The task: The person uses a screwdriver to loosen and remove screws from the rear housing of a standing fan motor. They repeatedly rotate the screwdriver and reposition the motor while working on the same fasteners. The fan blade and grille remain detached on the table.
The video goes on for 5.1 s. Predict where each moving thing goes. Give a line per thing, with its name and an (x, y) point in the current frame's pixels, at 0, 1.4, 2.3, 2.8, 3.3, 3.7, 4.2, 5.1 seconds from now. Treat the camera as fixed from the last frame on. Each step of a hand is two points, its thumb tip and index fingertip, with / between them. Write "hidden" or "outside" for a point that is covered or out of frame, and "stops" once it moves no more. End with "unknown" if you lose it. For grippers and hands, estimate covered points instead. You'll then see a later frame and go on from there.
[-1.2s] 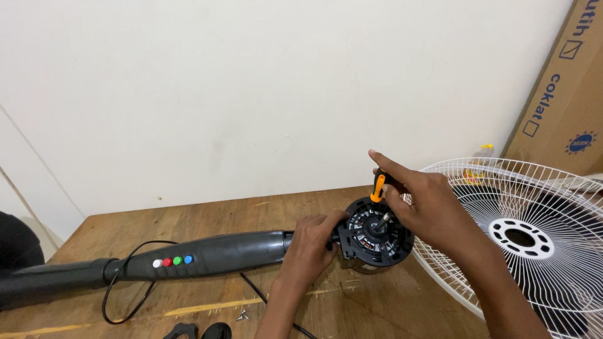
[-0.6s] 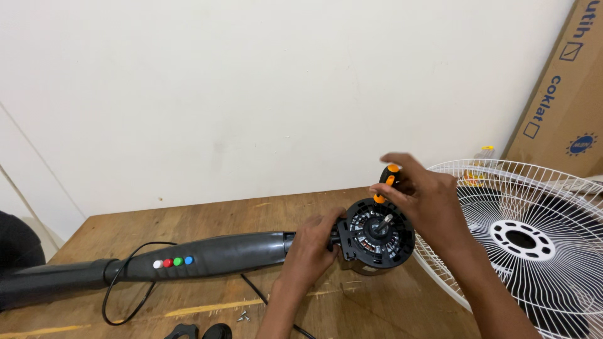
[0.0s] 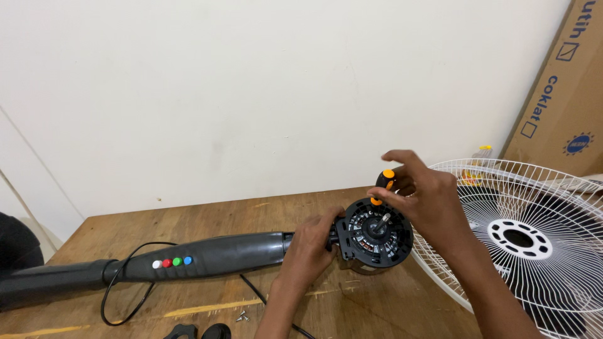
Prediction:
left hand: (335, 244)/(341, 212) (334, 244)/(341, 210) (334, 240)/(340, 208) (334, 241)/(341, 204) (333, 241)/(342, 205) (332, 242)/(341, 203) (319, 264)/(309, 225) (331, 252)/(317, 235)
right hand: (373, 192)/(385, 161) (372, 189)/(381, 167) (359, 187)/(372, 172) (370, 187)/(370, 166) (367, 183)/(368, 159) (375, 185)/(371, 162) (375, 184)/(377, 167) (372, 192)/(394, 181)

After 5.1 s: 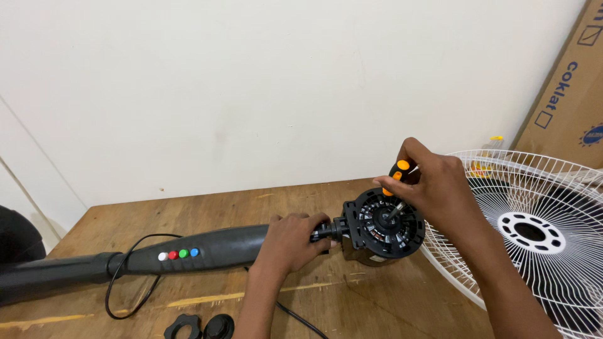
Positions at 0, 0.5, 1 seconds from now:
right hand: (379, 184)/(402, 173) (399, 189)/(384, 159) (384, 182)/(396, 178)

